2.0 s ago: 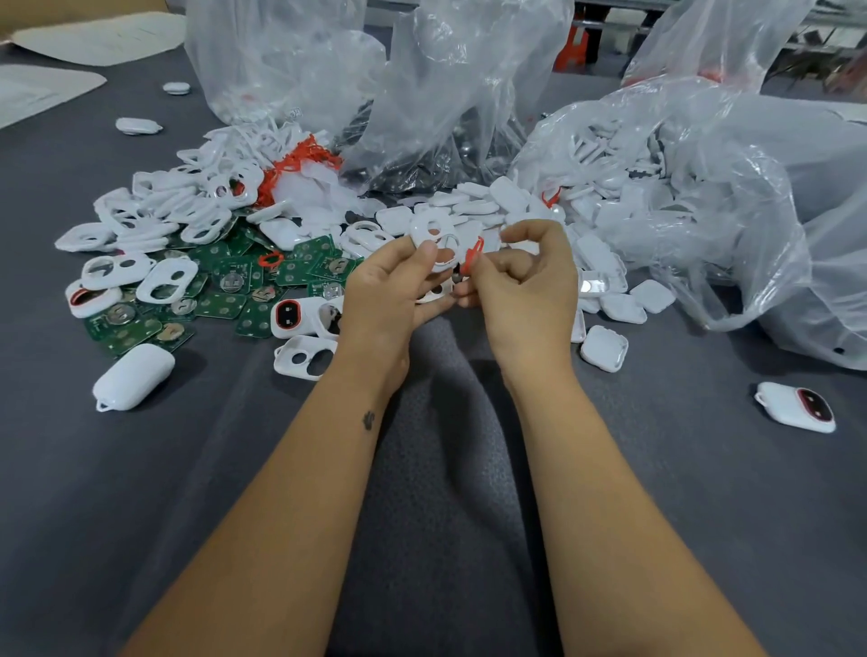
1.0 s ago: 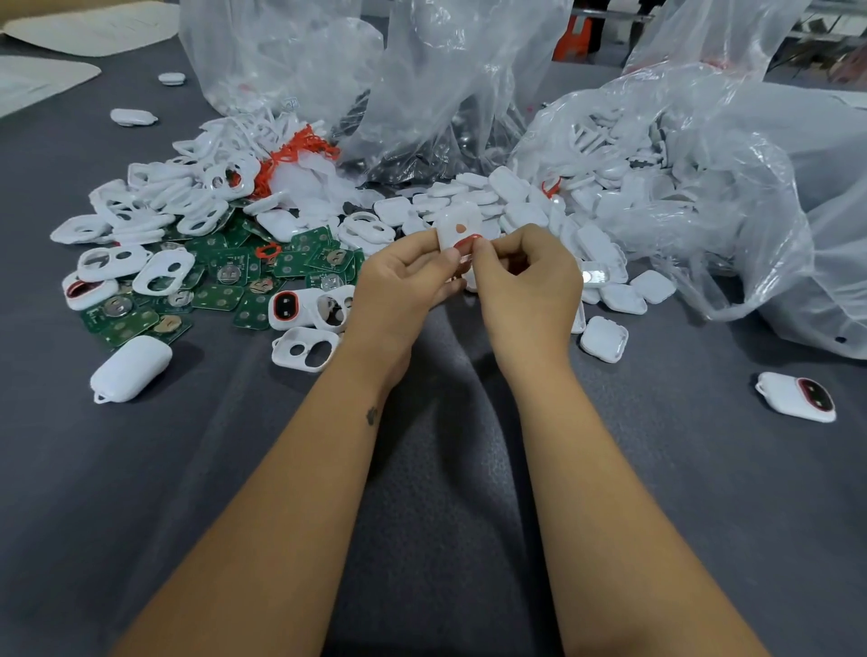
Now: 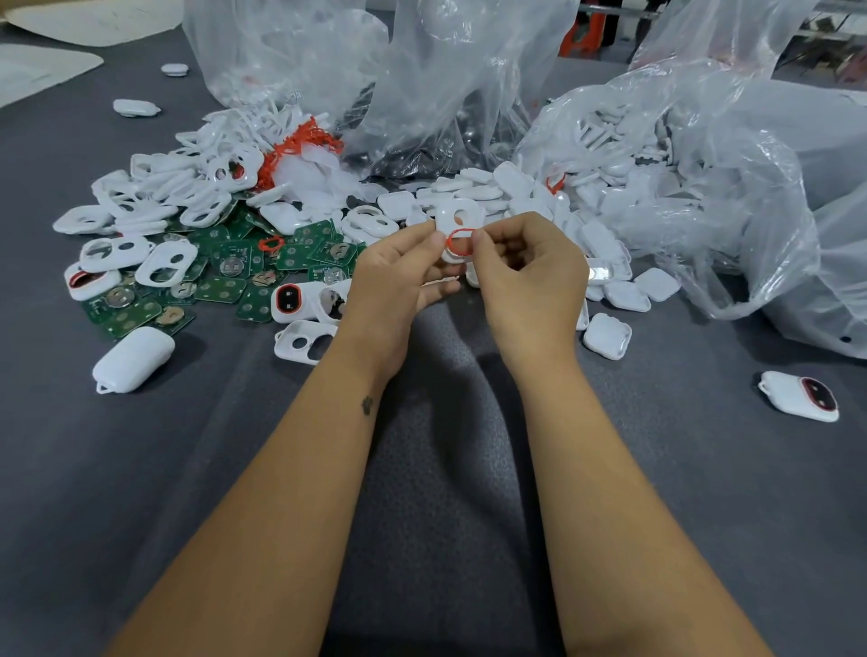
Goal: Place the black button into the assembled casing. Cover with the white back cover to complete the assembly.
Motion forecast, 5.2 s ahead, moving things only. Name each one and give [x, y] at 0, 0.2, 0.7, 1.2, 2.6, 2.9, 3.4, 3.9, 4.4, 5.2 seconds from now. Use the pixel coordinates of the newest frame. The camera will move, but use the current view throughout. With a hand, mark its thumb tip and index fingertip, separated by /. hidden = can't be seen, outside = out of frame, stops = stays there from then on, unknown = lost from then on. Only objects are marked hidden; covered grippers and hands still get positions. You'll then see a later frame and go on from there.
white plastic front casing: [459, 230] [459, 231] [454, 228] [457, 235] [467, 222] [465, 221] [442, 234] [321, 216] [324, 206] [369, 234]
red silicone ring: [459, 244] [461, 246] [455, 242] [455, 250] [468, 227] [465, 226] [400, 224] [337, 222] [336, 213] [378, 240]
left hand: [439, 241]/[458, 233] [451, 241]/[467, 235] [443, 241]/[467, 232] [444, 248]/[466, 244] [444, 244]/[461, 224] [446, 240]/[464, 227] [445, 234]/[467, 232] [313, 207]/[342, 220] [326, 211]/[333, 193] [366, 238]/[378, 232]
right hand: [481, 239]/[476, 242] [480, 240]/[475, 247] [472, 231]/[467, 235] [466, 242]/[455, 248] [489, 221]/[473, 226] [475, 227]/[476, 227] [445, 258]/[445, 246] [445, 292]/[410, 286] [427, 247]/[405, 238] [442, 261]/[416, 263]

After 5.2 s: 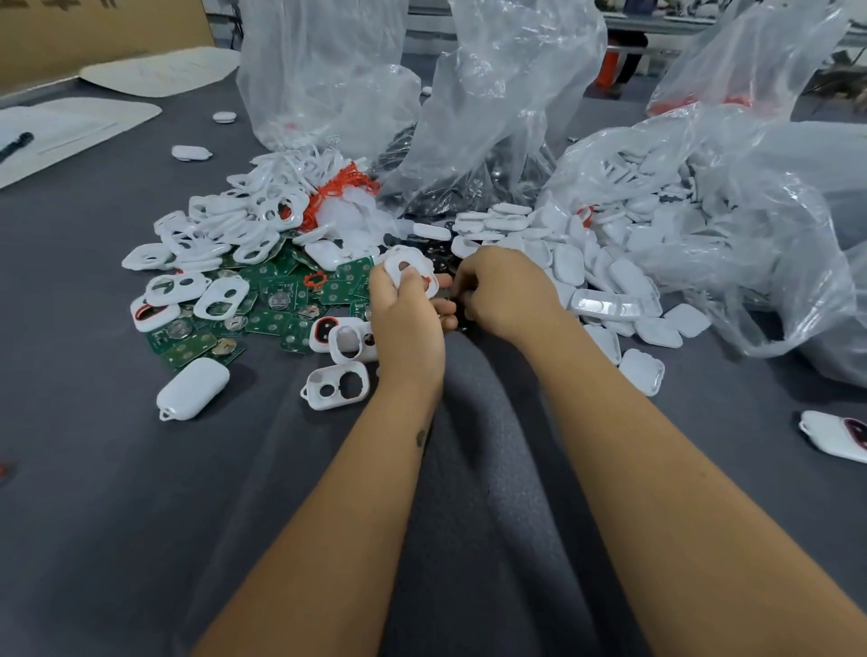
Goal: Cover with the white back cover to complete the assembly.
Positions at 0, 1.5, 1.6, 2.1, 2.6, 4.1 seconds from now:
white plastic front casing: [409, 272] [461, 274] [466, 276] [468, 286] [483, 277] [480, 283]
red silicone ring: [417, 278] [467, 285] [473, 286] [479, 288] [484, 289] hidden
black oval button insert: hidden [501, 276] [494, 280] [487, 290] [490, 287] hidden
left hand: [406, 275]/[418, 271] [461, 283]/[475, 271] [465, 283]/[482, 268] [472, 304]/[504, 284] [471, 288]/[497, 272] [471, 292]/[490, 280]
right hand: [475, 296]/[451, 298] [505, 292]/[507, 268] [502, 297]/[508, 272] [499, 293]/[501, 278] [505, 288]/[508, 277] [481, 295]/[473, 272]

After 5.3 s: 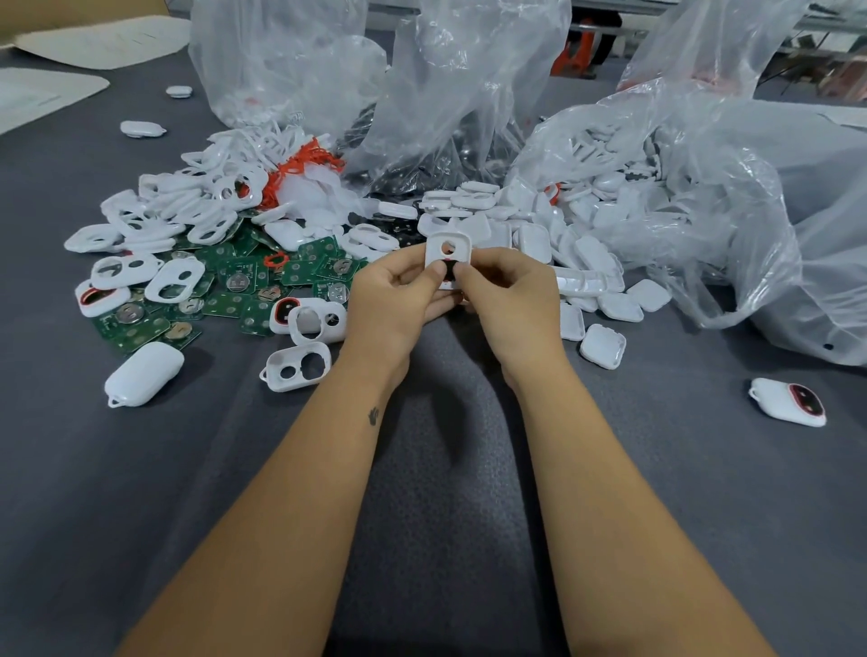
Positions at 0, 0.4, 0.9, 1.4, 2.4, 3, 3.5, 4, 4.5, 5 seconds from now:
white plastic front casing: [448, 260] [455, 262] [402, 246] [321, 235] [394, 240] [442, 260] [447, 263] [452, 264] stops
red silicone ring: hidden hidden [405, 255] [330, 242] [396, 251] [443, 271] [448, 273] hidden hidden hidden
black oval button insert: [448, 271] [452, 270] [405, 254] [330, 240] [396, 251] [443, 269] [448, 273] [452, 275] [457, 280] hidden
small white round button: hidden hidden hidden hidden [453, 268] [466, 256] [477, 245] [480, 245] [462, 254] [455, 256]
left hand: [439, 268]/[450, 248] [446, 277]/[454, 265] [402, 262]/[419, 260] [323, 250]/[332, 230] [392, 253]/[411, 248] [443, 268]/[460, 260] [447, 269]/[456, 252] [452, 273]/[462, 253] [454, 277]/[475, 255] [452, 280]/[470, 267]
right hand: [457, 267]/[452, 259] [460, 270]/[462, 265] [448, 265]/[441, 246] [422, 268]/[406, 252] [460, 271]/[456, 257] [476, 256]/[469, 231] [477, 256]/[479, 237] [477, 256]/[484, 232] [465, 263]/[465, 245] [464, 263]/[453, 248]

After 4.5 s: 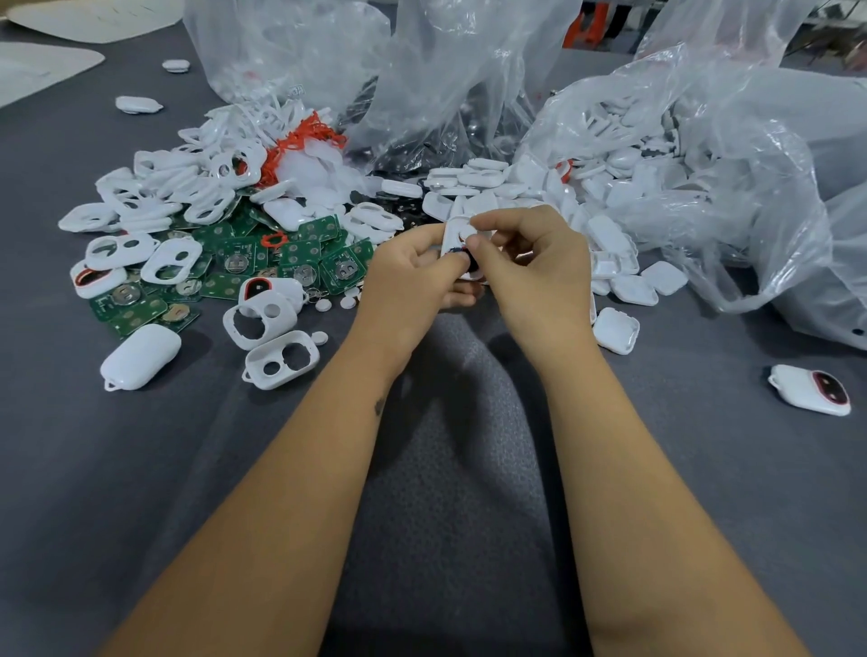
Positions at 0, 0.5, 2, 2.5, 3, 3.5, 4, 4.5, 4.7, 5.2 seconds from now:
white plastic front casing: [462, 249] [456, 250] [468, 252] [460, 255] [451, 258] [457, 251] [463, 255] [467, 256] [468, 254] [472, 235]
small white round button: [469, 233] [461, 235] hidden hidden [453, 251] [488, 227] [470, 244] [474, 244] [474, 242] [484, 216]
left hand: [460, 257]/[482, 234] [458, 261]/[477, 247] [462, 260]/[484, 239] [460, 262]/[479, 251] [463, 260]/[469, 260] [458, 263]/[468, 244] [464, 267]/[478, 243] [469, 265]/[484, 239] [472, 265]/[483, 238] [467, 251]/[485, 224]
right hand: [472, 242]/[471, 223] [471, 242]/[459, 227] [469, 246]/[485, 226] [467, 247]/[462, 237] [465, 252]/[449, 241] [490, 234]/[491, 220] [476, 245]/[469, 243] [479, 243]/[475, 242] [481, 244]/[475, 243] [492, 222]/[491, 209]

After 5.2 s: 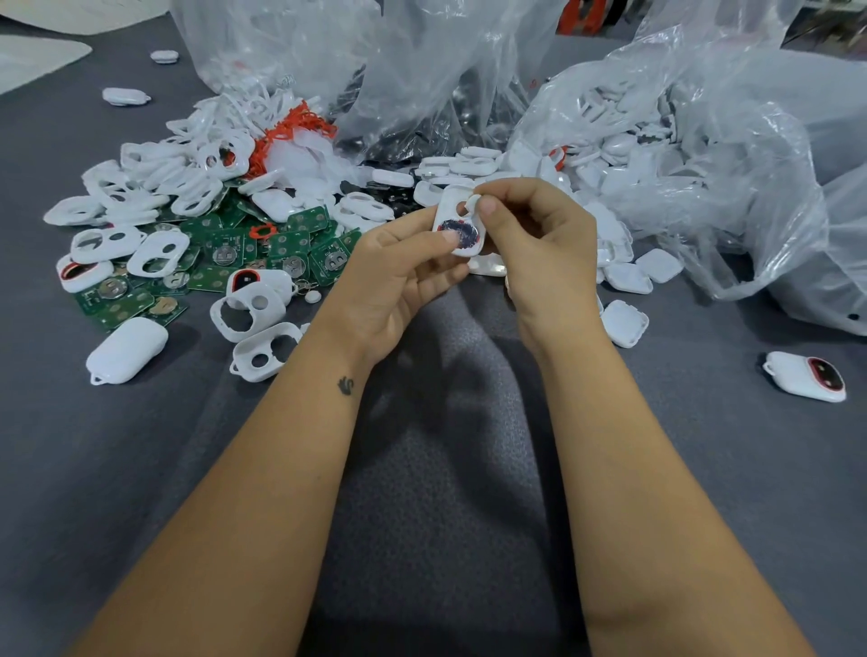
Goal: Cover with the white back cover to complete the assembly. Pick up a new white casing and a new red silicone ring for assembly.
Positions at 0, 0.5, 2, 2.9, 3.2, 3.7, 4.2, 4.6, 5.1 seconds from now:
white plastic front casing: [461, 222] [460, 222] [445, 231] [450, 237] [451, 237] [456, 236] [460, 238] [454, 235] [455, 229]
small white round button: [473, 203] [473, 203] [462, 219] [459, 225] [460, 227] [459, 223] stops
right hand: [481, 209]/[479, 196] [481, 208]/[478, 194] [471, 222]/[462, 218] [470, 225]/[461, 220] [471, 227]/[463, 224] [469, 222]/[478, 211] [471, 217]/[468, 224] [478, 211]/[459, 229] [461, 222]/[464, 203]

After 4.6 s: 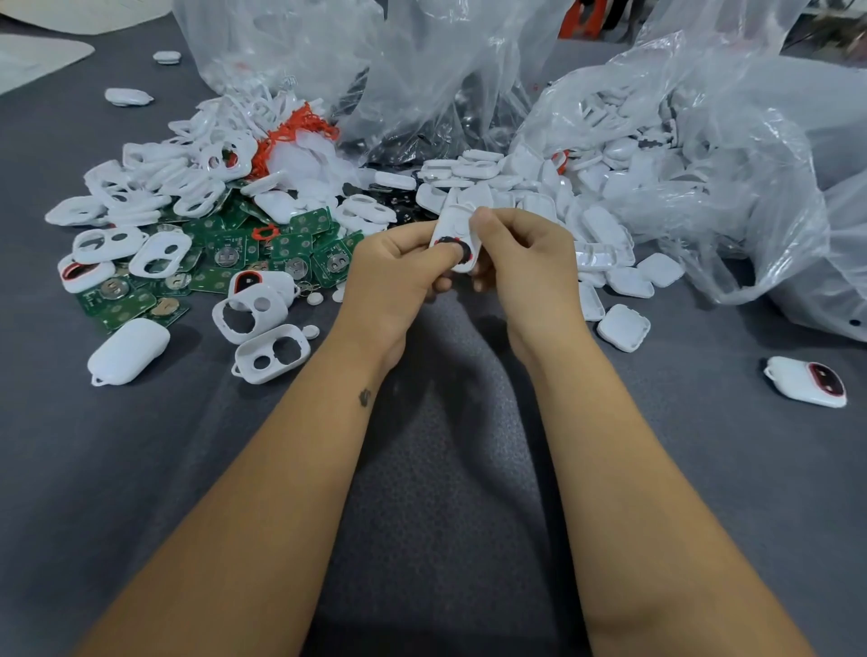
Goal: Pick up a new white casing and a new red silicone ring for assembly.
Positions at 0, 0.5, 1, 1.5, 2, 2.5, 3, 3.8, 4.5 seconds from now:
white plastic front casing: [457, 238] [457, 233] [446, 241] [428, 220] [440, 215] [445, 201] [454, 193] [463, 194] [477, 197]
red silicone ring: [454, 249] hidden hidden hidden [447, 228] [448, 214] [457, 212] [465, 217] [474, 221]
black oval button insert: [454, 249] [453, 247] [455, 251] [435, 232] [447, 230] hidden hidden hidden hidden
small white round button: [459, 226] [459, 221] [451, 229] [466, 280] stops
left hand: [458, 249]/[474, 231] [456, 247]/[468, 227] [453, 252]/[462, 232] [430, 236]/[439, 216] [422, 224]/[452, 217] [418, 202]/[451, 208] [426, 203]/[460, 201] [451, 232]/[457, 207] [452, 215]/[481, 198]
right hand: [481, 215]/[462, 233] [463, 226]/[467, 207] [457, 230]/[449, 222] [478, 258]/[446, 245] [445, 242]/[446, 202] [474, 225]/[473, 191] [477, 217]/[484, 192] [466, 215]/[450, 207] [489, 196]/[458, 195]

